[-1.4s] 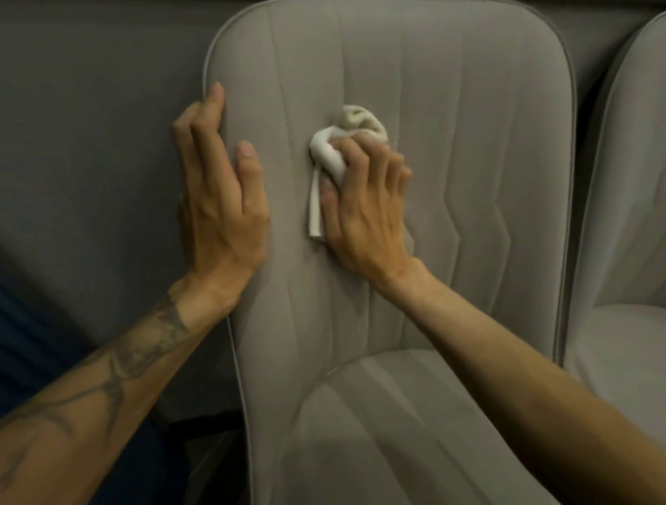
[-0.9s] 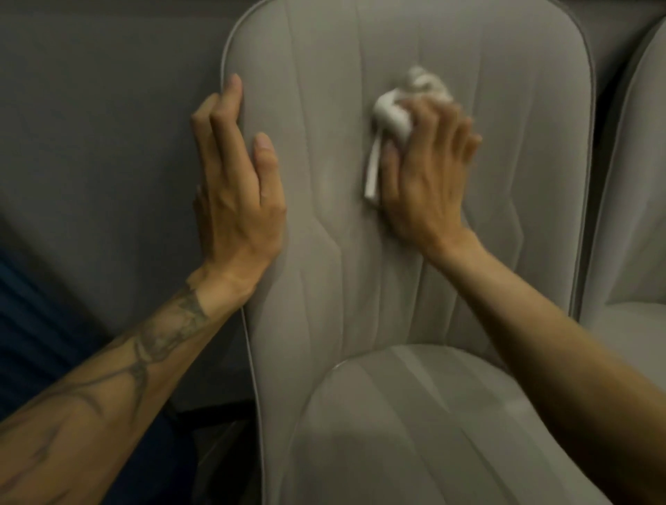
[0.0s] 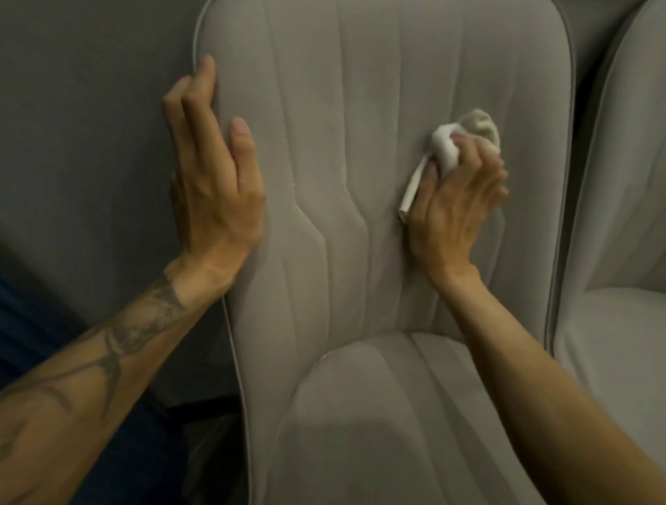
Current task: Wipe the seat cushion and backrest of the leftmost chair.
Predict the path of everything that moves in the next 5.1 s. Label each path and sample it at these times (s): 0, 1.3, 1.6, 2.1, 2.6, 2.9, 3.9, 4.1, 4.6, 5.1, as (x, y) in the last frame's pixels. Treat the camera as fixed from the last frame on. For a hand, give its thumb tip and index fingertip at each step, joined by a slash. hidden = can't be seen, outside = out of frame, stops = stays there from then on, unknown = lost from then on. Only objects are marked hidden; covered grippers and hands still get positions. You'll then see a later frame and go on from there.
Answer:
white towel: (456, 144) (350, 197) (350, 136) (355, 138) (288, 152) (295, 154) (356, 354) (388, 355) (308, 387) (335, 375)
left hand: (227, 118)/(198, 67) (225, 118)/(198, 69) (227, 118)/(198, 66) (229, 122)/(200, 71) (215, 118)/(192, 69) (215, 118)/(188, 68) (250, 323)/(212, 283) (248, 322)/(213, 282) (250, 322)/(219, 283) (253, 328)/(221, 288)
right hand: (433, 162)/(458, 138) (340, 217)/(355, 187) (332, 162)/(349, 133) (346, 164)/(355, 138) (279, 188)/(291, 155) (284, 181)/(297, 153) (360, 356)/(357, 331) (401, 345)/(405, 323) (312, 386)/(316, 365) (337, 372)/(344, 350)

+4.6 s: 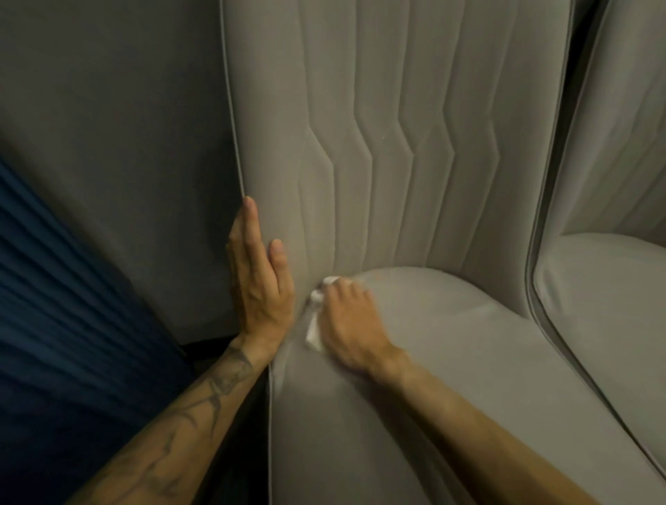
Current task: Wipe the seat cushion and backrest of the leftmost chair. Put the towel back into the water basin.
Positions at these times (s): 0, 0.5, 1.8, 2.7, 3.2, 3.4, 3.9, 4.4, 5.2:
white towel: (318, 307) (342, 299) hidden hidden hidden hidden outside outside outside
right hand: (322, 304)/(325, 290) (343, 295)/(349, 279) unknown

